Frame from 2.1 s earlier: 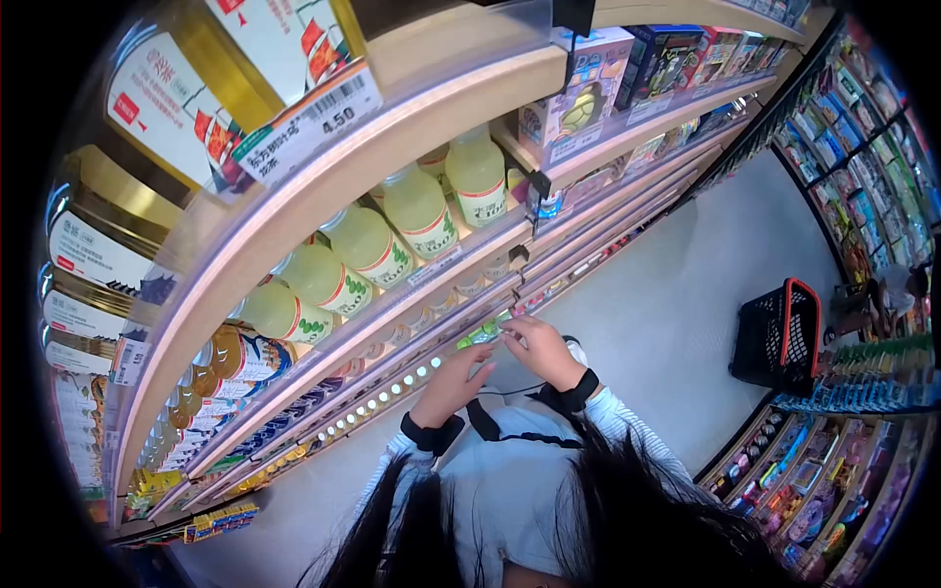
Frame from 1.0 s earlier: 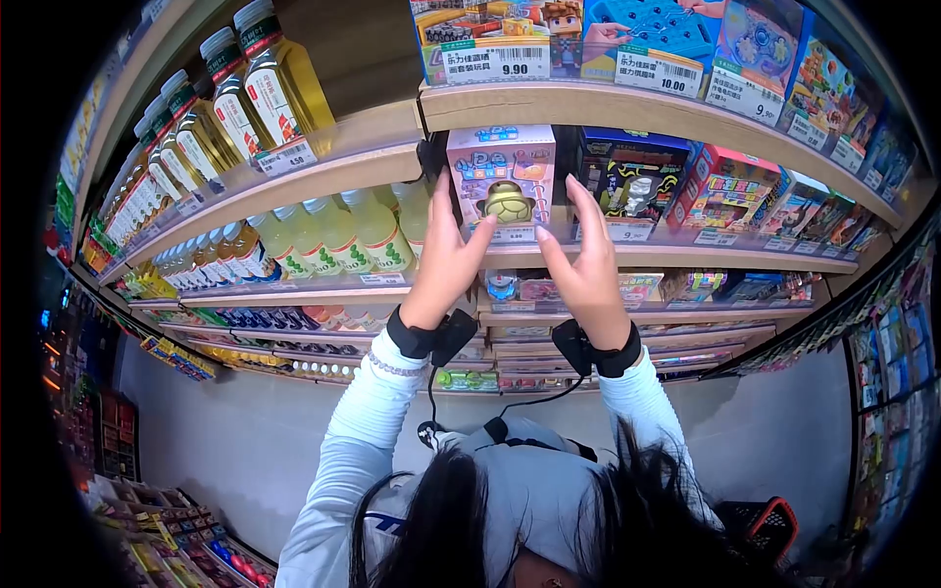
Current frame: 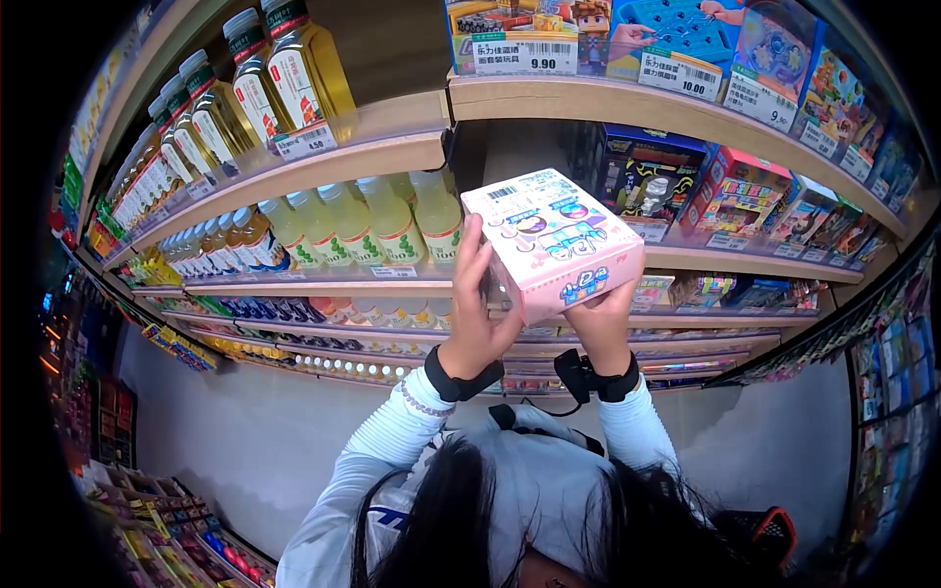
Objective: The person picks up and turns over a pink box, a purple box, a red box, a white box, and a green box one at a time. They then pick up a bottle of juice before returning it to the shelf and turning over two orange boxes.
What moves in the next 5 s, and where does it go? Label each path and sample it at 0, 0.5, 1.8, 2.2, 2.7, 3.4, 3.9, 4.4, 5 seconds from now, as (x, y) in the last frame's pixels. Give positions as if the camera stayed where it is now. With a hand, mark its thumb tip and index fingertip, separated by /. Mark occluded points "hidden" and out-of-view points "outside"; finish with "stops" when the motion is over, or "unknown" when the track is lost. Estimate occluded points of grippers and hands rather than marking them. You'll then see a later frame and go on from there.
pink toy box: (553, 243) (581, 246) (520, 168) (530, 161) (523, 170) (526, 177) (532, 165) stops
dark purple toy box: (647, 176) (647, 176) (647, 176) (647, 176) (647, 176) (647, 176) (647, 176) (650, 183) (714, 281)
left hand: (526, 288)/(488, 240) (545, 331)/(546, 300) (493, 181)/(473, 162) (507, 193)/(484, 154) (514, 201)/(482, 183) (524, 229)/(472, 183) (595, 267)/(577, 191) (632, 231)/(590, 171) (696, 324)/(709, 308)
right hand: (545, 290)/(614, 225) (568, 323)/(585, 247) (543, 206)/(555, 177) (525, 186)/(564, 150) (529, 198)/(573, 158) (536, 230)/(579, 178) (651, 235)/(687, 207) (658, 220)/(695, 192) (671, 323)/(689, 272)

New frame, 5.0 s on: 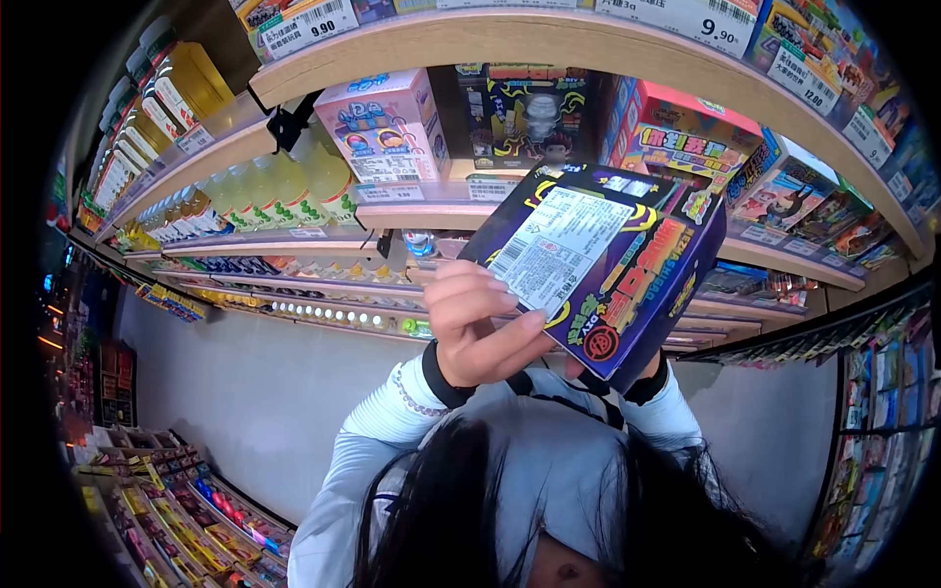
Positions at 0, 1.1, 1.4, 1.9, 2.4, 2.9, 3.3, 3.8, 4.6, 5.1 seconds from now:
dark purple toy box: (595, 269) (528, 165) (531, 169) (518, 125) stops
red toy box: (679, 135) (679, 135) (679, 135) (679, 135) (679, 135) (679, 135) (679, 135) (688, 153) (749, 294) (681, 300)
left hand: (556, 325)/(537, 316) (492, 241)/(436, 190) (487, 194)/(467, 157) (495, 163)/(451, 146) (496, 164)/(452, 141) (504, 186)/(455, 143) (564, 230)/(533, 167) (663, 220)/(626, 136) (643, 352)/(680, 316) (578, 279)/(600, 246)
right hand: (549, 312)/(576, 251) (604, 261)/(630, 182) (598, 225)/(625, 151) (573, 200)/(598, 145) (553, 200)/(588, 147) (555, 210)/(599, 150) (668, 223)/(710, 180) (692, 200)/(736, 170) (672, 356)/(691, 291) (706, 376)/(685, 277)

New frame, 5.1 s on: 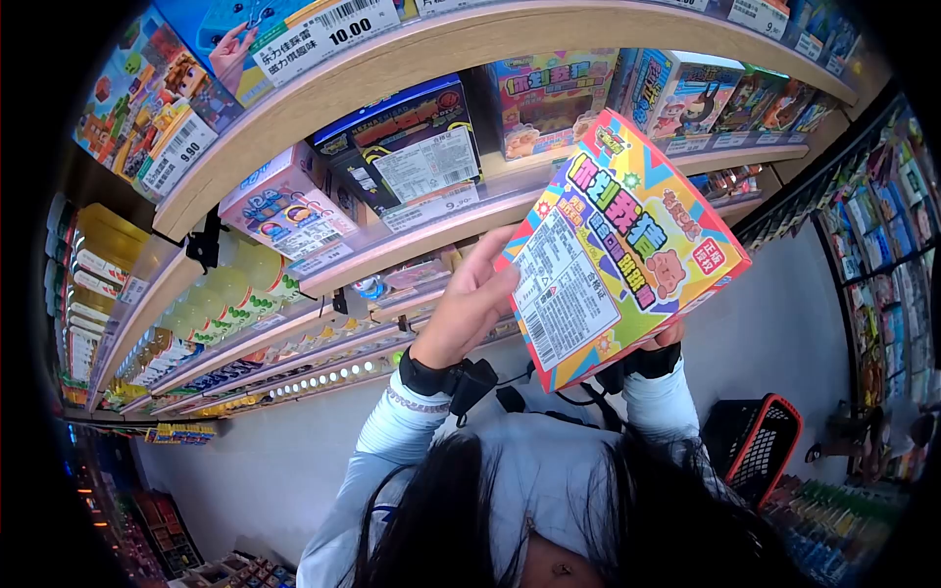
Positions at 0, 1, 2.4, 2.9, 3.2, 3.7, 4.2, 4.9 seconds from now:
red toy box: (620, 250) (615, 117) (582, 106) (587, 100) stops
white toy box with bunny picture: (681, 96) (681, 96) (681, 96) (681, 96) (681, 96) (685, 97) (705, 123) (748, 169)
left hand: (516, 270)/(527, 227) (545, 191)/(505, 159) (569, 184)/(508, 130) (639, 190)/(616, 132) (689, 142)/(648, 82) (689, 133)/(650, 86) (703, 169)/(680, 127) (748, 269)/(777, 256)
right hand: (674, 312)/(618, 224) (656, 187)/(669, 124) (606, 163)/(633, 96) (718, 152)/(744, 117) (723, 149)/(739, 115) (721, 153)/(732, 114) (732, 165)/(751, 126) (746, 239)/(734, 190)

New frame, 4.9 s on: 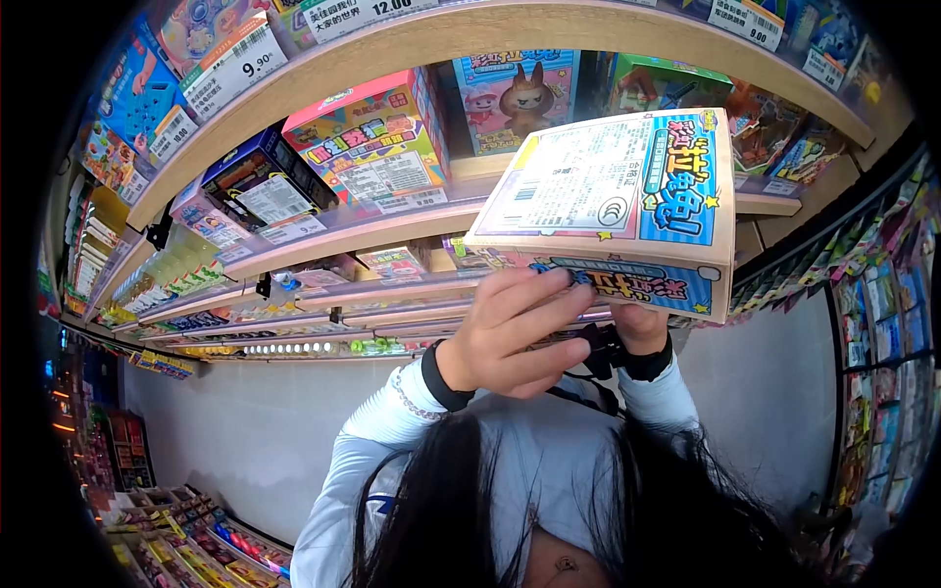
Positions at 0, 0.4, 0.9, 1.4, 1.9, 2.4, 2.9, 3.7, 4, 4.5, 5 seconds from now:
white toy box with bunny picture: (610, 210) (591, 263) (549, 221) (543, 109) (520, 96) (542, 113) (538, 117) (528, 118) stops
green toy box: (666, 84) (666, 84) (666, 84) (666, 84) (666, 84) (666, 84) (666, 84) (666, 84) (666, 84) (666, 84) (687, 119)
left hand: (556, 350)/(582, 343) (502, 270)/(513, 213) (501, 303)/(494, 234) (500, 205)/(447, 155) (512, 175)/(467, 133) (524, 189)/(469, 139) (525, 189)/(470, 133) (527, 215)/(469, 148) (523, 234)/(477, 162) (654, 224)/(633, 136) (676, 192)/(624, 123)
right hand: (596, 308)/(601, 240) (621, 329)/(612, 257) (621, 256)/(610, 197) (588, 227)/(620, 160) (582, 188)/(609, 132) (581, 191)/(607, 141) (572, 194)/(601, 147) (558, 187)/(605, 135) (550, 198)/(596, 149) (680, 174)/(724, 145) (681, 177)/(717, 139)

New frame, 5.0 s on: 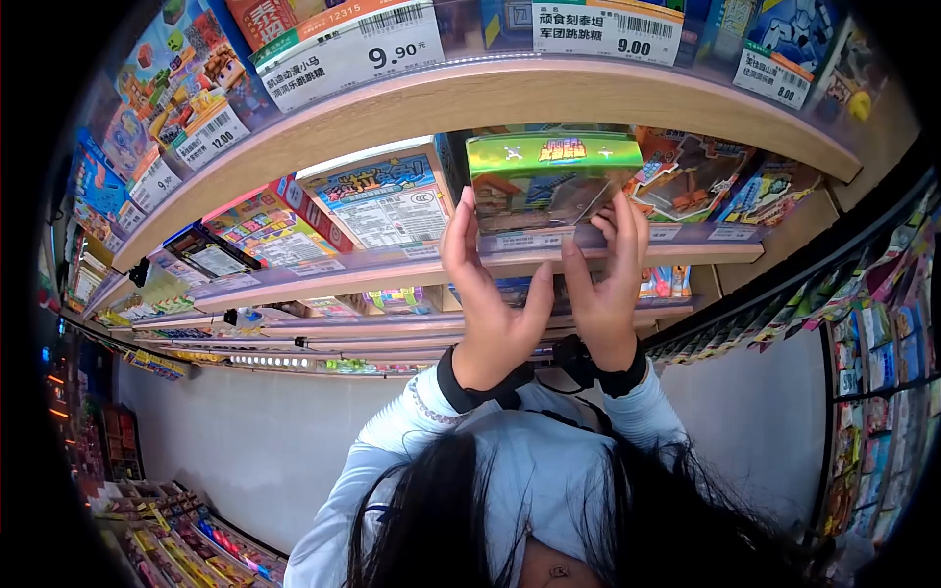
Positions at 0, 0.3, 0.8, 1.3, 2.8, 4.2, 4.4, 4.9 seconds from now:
green toy box: (550, 179) (582, 253) (645, 298) (648, 294) (558, 194) (538, 171) stops
left hand: (543, 266)/(458, 201) (540, 320)/(508, 273) (569, 372)/(595, 366) (565, 303)/(552, 239) (514, 232)/(447, 185) (503, 162)/(482, 138) (501, 154)/(482, 129) (510, 158)/(479, 131)
right hand: (564, 242)/(616, 191) (553, 288)/(613, 236) (598, 359)/(605, 299) (642, 344)/(631, 287) (590, 216)/(625, 159) (575, 153)/(594, 119) (577, 149)/(591, 115) (573, 161)/(596, 125)

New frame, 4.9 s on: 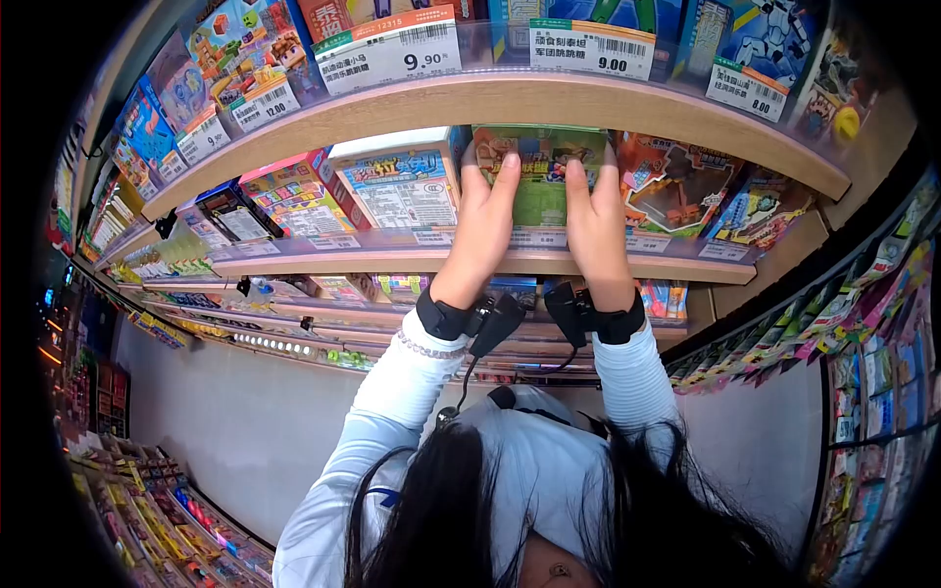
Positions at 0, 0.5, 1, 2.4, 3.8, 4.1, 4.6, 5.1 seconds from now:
orange pixel-pattern toy box: (678, 184) (678, 184) (678, 184) (692, 193) (722, 305) (734, 323) (610, 410) (555, 382)
left hand: (512, 157)/(491, 135) (534, 203)/(468, 147) (578, 253)/(552, 190) (662, 210)/(622, 159) (681, 336)/(667, 291) (679, 392)/(679, 312) (530, 412)/(524, 336) (510, 431)/(502, 374)
right hand: (567, 165)/(594, 138) (554, 177)/(602, 143) (600, 249)/(636, 208) (703, 248)/(723, 213) (663, 351)/(735, 275) (647, 408)/(727, 302) (567, 503)/(590, 439) (625, 448)/(609, 366)

